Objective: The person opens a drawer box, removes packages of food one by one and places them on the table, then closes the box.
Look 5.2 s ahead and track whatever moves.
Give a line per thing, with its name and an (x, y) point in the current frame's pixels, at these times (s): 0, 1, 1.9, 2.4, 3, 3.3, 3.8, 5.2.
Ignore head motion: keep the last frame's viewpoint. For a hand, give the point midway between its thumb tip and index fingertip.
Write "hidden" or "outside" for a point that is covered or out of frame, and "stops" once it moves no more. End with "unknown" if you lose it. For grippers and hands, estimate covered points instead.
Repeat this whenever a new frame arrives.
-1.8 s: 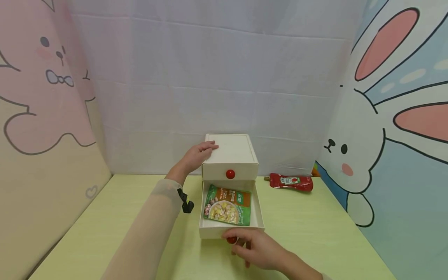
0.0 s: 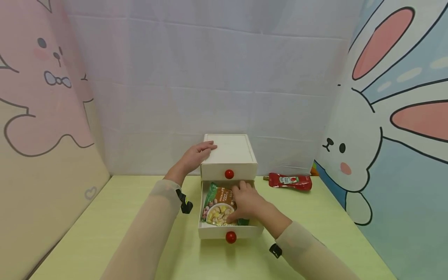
green and brown soup packet: (225, 205) (231, 206) (272, 187) (281, 190) (272, 202) stops
right hand: (228, 207) (237, 201) (280, 181) (289, 188) (282, 198) (283, 198) (283, 199) (251, 197)

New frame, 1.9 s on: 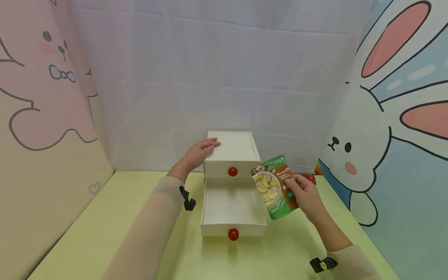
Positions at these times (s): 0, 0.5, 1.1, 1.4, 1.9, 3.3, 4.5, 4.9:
green and brown soup packet: (276, 187) (285, 189) (275, 201) (275, 202) stops
right hand: (284, 180) (292, 187) (285, 197) (286, 196) (286, 198) (254, 195) (225, 242) (224, 241)

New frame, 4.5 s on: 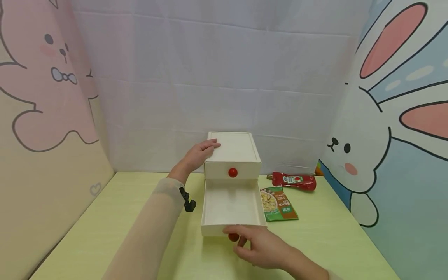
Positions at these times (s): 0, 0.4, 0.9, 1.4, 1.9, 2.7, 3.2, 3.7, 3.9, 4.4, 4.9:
white drawer with red knob: (234, 222) (234, 222) (234, 215) (233, 208) (232, 203) (232, 196) (231, 192) (232, 188) stops
right hand: (226, 242) (225, 241) (226, 234) (225, 227) (224, 218) (225, 208) (224, 201) (224, 194) (224, 192) (224, 191) (223, 207)

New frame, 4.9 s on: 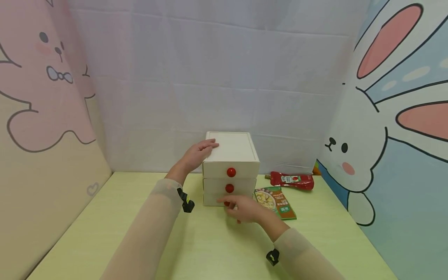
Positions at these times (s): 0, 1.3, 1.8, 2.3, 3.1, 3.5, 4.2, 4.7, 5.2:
white drawer with red knob: (227, 200) (228, 200) (228, 202) (228, 205) (229, 211) (229, 211) (230, 221) (230, 228) (230, 233)
right hand: (221, 207) (222, 205) (222, 208) (223, 216) (223, 225) (223, 224) (225, 236) (225, 245) (224, 251)

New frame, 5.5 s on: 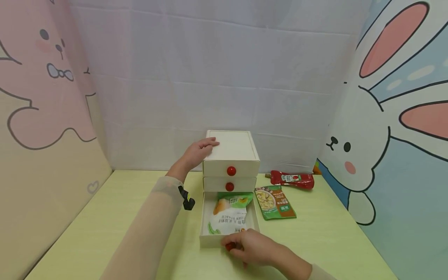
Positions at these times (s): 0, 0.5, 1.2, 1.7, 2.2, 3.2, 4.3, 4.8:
white and green corn starch bag: (230, 215) (230, 215) (230, 215) (230, 215) (228, 215) (227, 213) (249, 208) (289, 200)
right hand: (224, 252) (224, 257) (230, 238) (235, 223) (228, 225) (228, 216) (255, 205) (296, 197)

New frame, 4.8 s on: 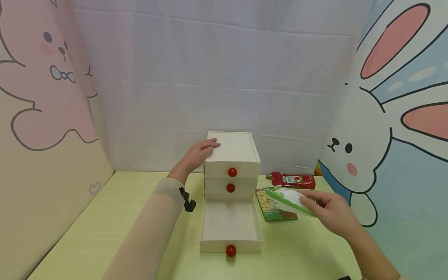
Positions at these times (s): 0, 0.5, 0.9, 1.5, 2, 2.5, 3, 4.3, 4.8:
white and green corn starch bag: (291, 201) (315, 201) (320, 208) stops
right hand: (298, 198) (324, 197) (324, 206) (320, 211) (324, 208) (310, 201) (276, 204) (225, 258) (223, 259)

